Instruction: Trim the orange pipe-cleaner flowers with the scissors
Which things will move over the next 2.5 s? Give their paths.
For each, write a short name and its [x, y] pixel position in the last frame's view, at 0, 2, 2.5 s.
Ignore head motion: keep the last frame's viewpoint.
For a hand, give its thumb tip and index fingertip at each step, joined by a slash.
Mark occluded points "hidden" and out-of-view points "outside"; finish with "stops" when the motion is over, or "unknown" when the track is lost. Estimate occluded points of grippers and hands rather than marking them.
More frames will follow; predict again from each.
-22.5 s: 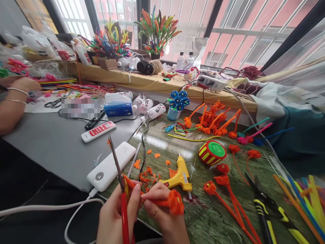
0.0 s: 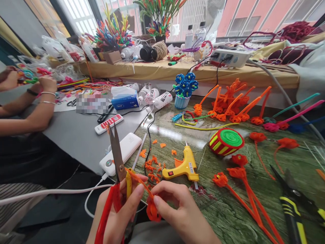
orange pipe-cleaner flower with stem: [152, 203] [144, 218] [147, 215]
right hand: [150, 200]/[148, 204] [138, 210]/[140, 223] [147, 212]/[148, 230]

